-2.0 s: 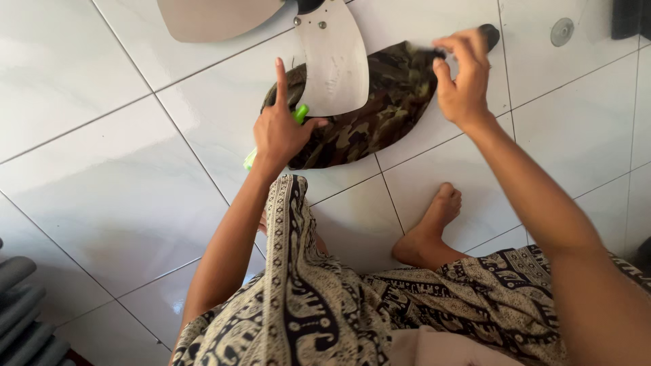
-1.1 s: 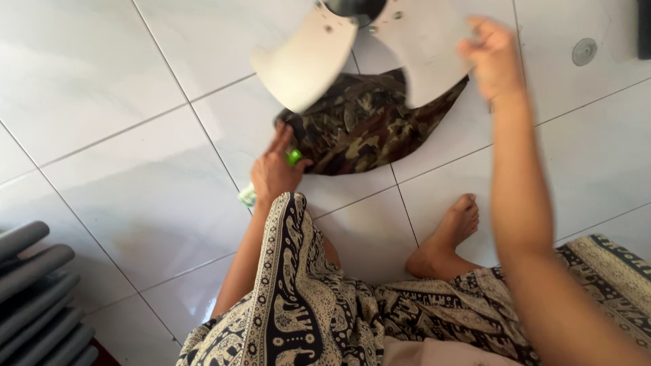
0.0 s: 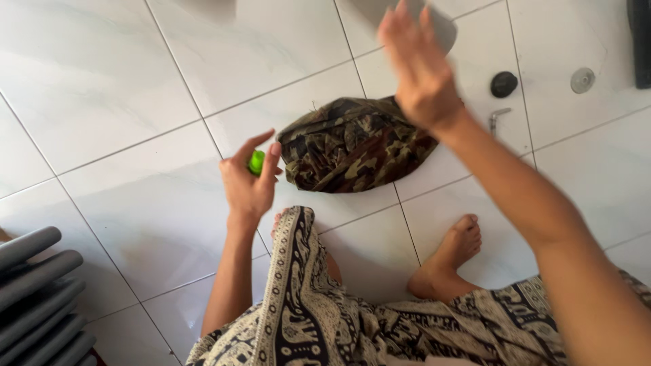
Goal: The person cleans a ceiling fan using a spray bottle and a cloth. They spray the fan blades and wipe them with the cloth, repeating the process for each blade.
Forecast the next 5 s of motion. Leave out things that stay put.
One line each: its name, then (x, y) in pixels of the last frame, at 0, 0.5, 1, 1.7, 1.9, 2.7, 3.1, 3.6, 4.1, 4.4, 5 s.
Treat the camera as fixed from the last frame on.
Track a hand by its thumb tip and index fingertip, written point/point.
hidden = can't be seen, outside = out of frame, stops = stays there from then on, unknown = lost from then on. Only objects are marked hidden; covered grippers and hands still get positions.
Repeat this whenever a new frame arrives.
camouflage cloth: (358, 144) (358, 144) (395, 161) (441, 129) (412, 132) (334, 114) (336, 100) (327, 100) (310, 96) (312, 99) (321, 110)
small spray bottle with green top: (254, 166) (264, 163) (302, 156) (229, 148) (233, 146) (232, 147) (241, 145) stops
left hand: (276, 142)/(272, 132) (281, 141)/(286, 161) (313, 141)/(315, 146) (244, 98)/(248, 134) (256, 101)/(253, 138) (272, 113)/(222, 86) (272, 114)/(228, 85) (266, 122)/(229, 87) (269, 119)/(229, 89) (269, 122)/(233, 89) (274, 120)/(236, 87)
right hand: (421, 47)/(394, 29) (381, 92)/(378, 73) (487, 160)/(481, 161) (490, 133)/(492, 107) (418, 127)/(437, 78) (275, 58)/(269, 38) (267, 74)/(260, 74) (257, 73)/(249, 67) (245, 54)/(239, 48) (247, 64)/(241, 57) (267, 84)/(258, 84)

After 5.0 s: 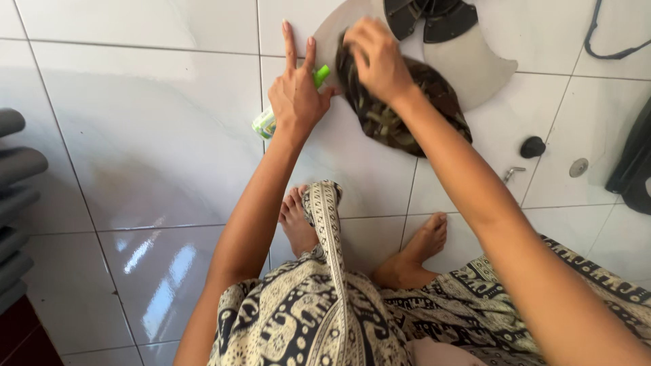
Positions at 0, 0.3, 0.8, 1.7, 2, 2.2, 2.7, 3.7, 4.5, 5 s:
camouflage cloth: (407, 107) (409, 110) (416, 112) (410, 106) (413, 103) (414, 101) (429, 121) (447, 119) (440, 108) (432, 90)
small spray bottle with green top: (287, 104) (286, 105) (286, 105) (287, 101) (287, 98) (286, 97) (311, 97) (319, 96) (319, 101) (318, 104)
left hand: (328, 91)/(311, 40) (320, 92)/(311, 38) (324, 95)/(310, 40) (317, 93)/(315, 41) (318, 90)/(316, 40) (315, 89)/(317, 40) (365, 96)/(358, 44) (364, 95)/(361, 46) (360, 91)/(360, 44) (359, 96)/(361, 51)
right hand: (357, 56)/(351, 51) (338, 68)/(334, 62) (358, 100)/(353, 92) (336, 68)/(326, 64) (345, 76)/(340, 70) (342, 76)/(339, 75) (416, 74)/(420, 69) (395, 82)/(396, 79) (383, 35)/(385, 37) (381, 16)/(379, 16)

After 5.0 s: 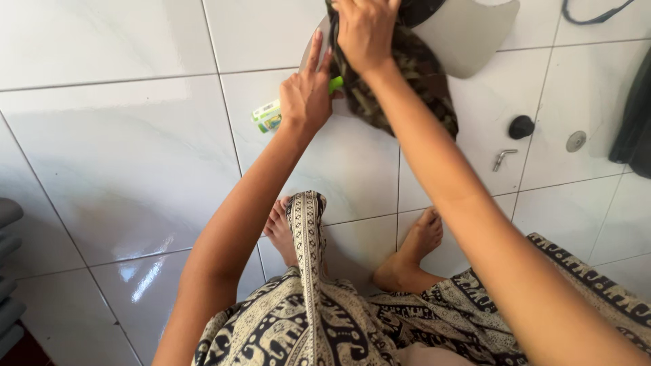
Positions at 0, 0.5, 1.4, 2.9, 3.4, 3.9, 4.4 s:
camouflage cloth: (405, 81) (409, 96) (406, 103) (387, 106) (404, 95) (408, 113) (414, 173)
small spray bottle with green top: (292, 107) (293, 107) (317, 162) (314, 159) (315, 161) (315, 170) (268, 138)
left hand: (334, 93)/(329, 47) (321, 93)/(327, 50) (337, 141)/(333, 108) (338, 142)/(332, 104) (340, 143)/(334, 110) (351, 153)/(352, 120) (293, 132)/(282, 111)
right hand: (343, 9)/(340, 9) (340, 32)/(341, 31) (332, 86)/(310, 83) (334, 89)/(317, 94) (323, 80)/(307, 79) (384, 88)/(360, 74) (368, 191)/(361, 193)

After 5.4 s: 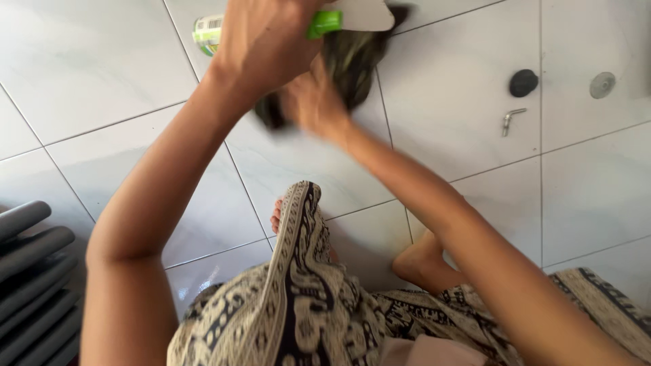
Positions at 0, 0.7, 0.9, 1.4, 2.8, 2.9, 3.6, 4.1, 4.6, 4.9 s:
camouflage cloth: (336, 71) (292, 111) (416, 37) (339, 61) (368, 112) (360, 111) (353, 99) (422, 122) (471, 82) (479, 103)
small spray bottle with green top: hidden (267, 40) (258, 29) outside (289, 157) (292, 163) (288, 158) (321, 162) (324, 143) (292, 77)
right hand: (286, 108)/(280, 83) (262, 146)/(246, 114) (358, 56)/(370, 25) (306, 74)/(314, 43) (416, 82)/(424, 84) (354, 61)/(358, 48) (320, 107)/(319, 86) (509, 104)/(539, 86) (618, 75)/(625, 52) outside

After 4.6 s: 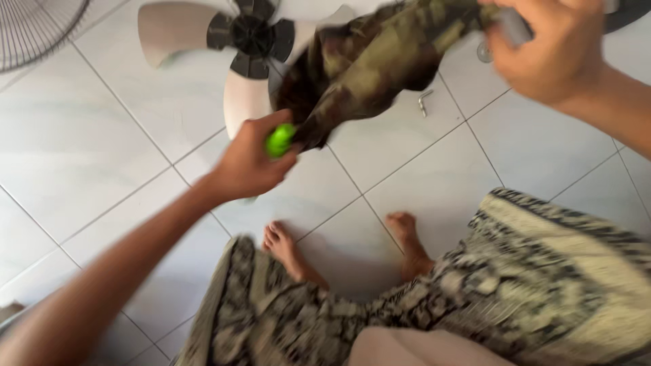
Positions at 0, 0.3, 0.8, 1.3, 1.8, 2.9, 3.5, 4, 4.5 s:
white fan propeller with black hub: (252, 37) (252, 37) (252, 37) (252, 37) (268, 9) (260, 72) stops
camouflage cloth: (371, 66) (369, 83) (391, 49) (343, 138) (353, 118) (354, 93) (357, 105) (358, 102) (339, 87)
small spray bottle with green top: (270, 153) (192, 105) (132, 105) (246, 177) (313, 134) (296, 128) (302, 158) (298, 174) (274, 169)
left hand: (295, 153)/(294, 136) (263, 103)/(217, 64) (178, 95)/(184, 72) (281, 176)/(291, 153) (334, 120)/(339, 105) (312, 109)/(303, 144) (332, 141)/(308, 171) (330, 147)/(310, 179) (290, 129)/(294, 154)
right hand: (493, 23)/(486, 3) (537, 1)/outside (573, 55)/(533, 52) (378, 94)/(379, 94) (367, 15)/(366, 13) (393, 134)/(398, 136) (389, 134)/(396, 135) (398, 114)/(408, 110) (326, 109)/(328, 99)

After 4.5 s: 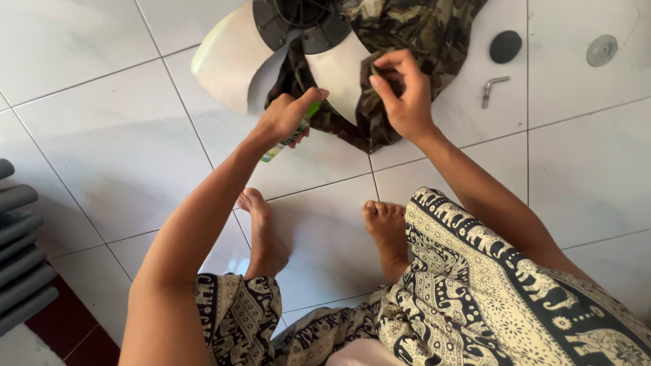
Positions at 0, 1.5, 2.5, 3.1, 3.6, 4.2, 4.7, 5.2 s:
camouflage cloth: (397, 51) (397, 36) (403, 42) (396, 54) (404, 61) (411, 65) (395, 52) (406, 45)
small spray bottle with green top: (288, 134) (328, 148) (325, 149) (288, 94) (290, 88) (301, 98) (313, 102) (319, 107)
left hand: (319, 90)/(316, 119) (371, 158)/(338, 121) (367, 161)/(337, 116) (309, 91)/(320, 44) (338, 95)/(323, 37) (352, 89)/(309, 44) (355, 89)/(302, 52) (347, 92)/(307, 52)
right hand: (371, 77)/(378, 64) (338, 85)/(339, 64) (350, 91)/(345, 77) (353, 92)/(337, 80) (380, 112)/(357, 101) (458, 121)/(453, 117) (362, 67)/(361, 59) (356, 44)/(356, 40)

